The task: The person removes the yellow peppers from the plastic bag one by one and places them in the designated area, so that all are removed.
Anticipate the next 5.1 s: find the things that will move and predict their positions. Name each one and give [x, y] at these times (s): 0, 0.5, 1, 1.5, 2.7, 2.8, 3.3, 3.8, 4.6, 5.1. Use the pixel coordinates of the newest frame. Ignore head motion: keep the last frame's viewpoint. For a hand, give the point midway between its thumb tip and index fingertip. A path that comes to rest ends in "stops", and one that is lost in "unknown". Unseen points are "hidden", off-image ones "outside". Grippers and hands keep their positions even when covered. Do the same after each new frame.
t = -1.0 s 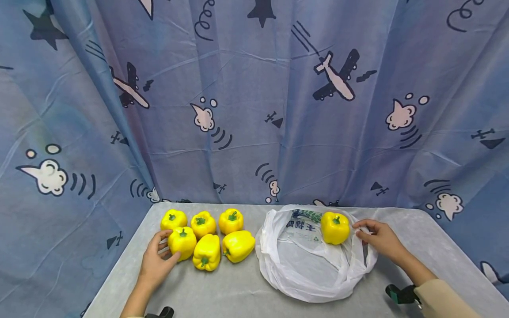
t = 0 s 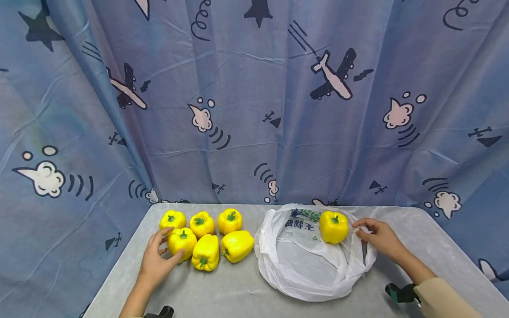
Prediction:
left hand: [188, 237] [186, 231] [209, 228] [234, 224] [285, 218] [289, 218] [313, 223] [334, 227] [342, 224] [341, 224]

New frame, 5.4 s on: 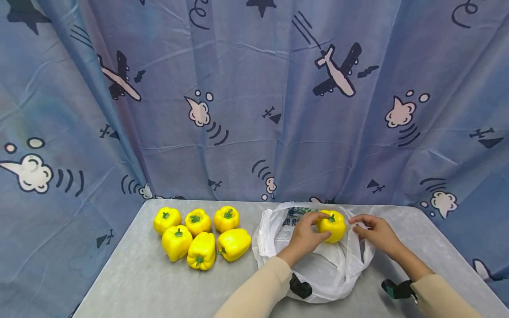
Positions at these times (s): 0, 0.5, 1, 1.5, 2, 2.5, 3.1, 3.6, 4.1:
yellow bell pepper: [332, 226] [329, 232] [321, 239] [315, 245] [305, 246] [283, 242] [243, 229] [201, 223] [160, 227]
left hand: [339, 224] [336, 230] [328, 238] [322, 244] [312, 245] [290, 241] [249, 232] [207, 225] [165, 227]

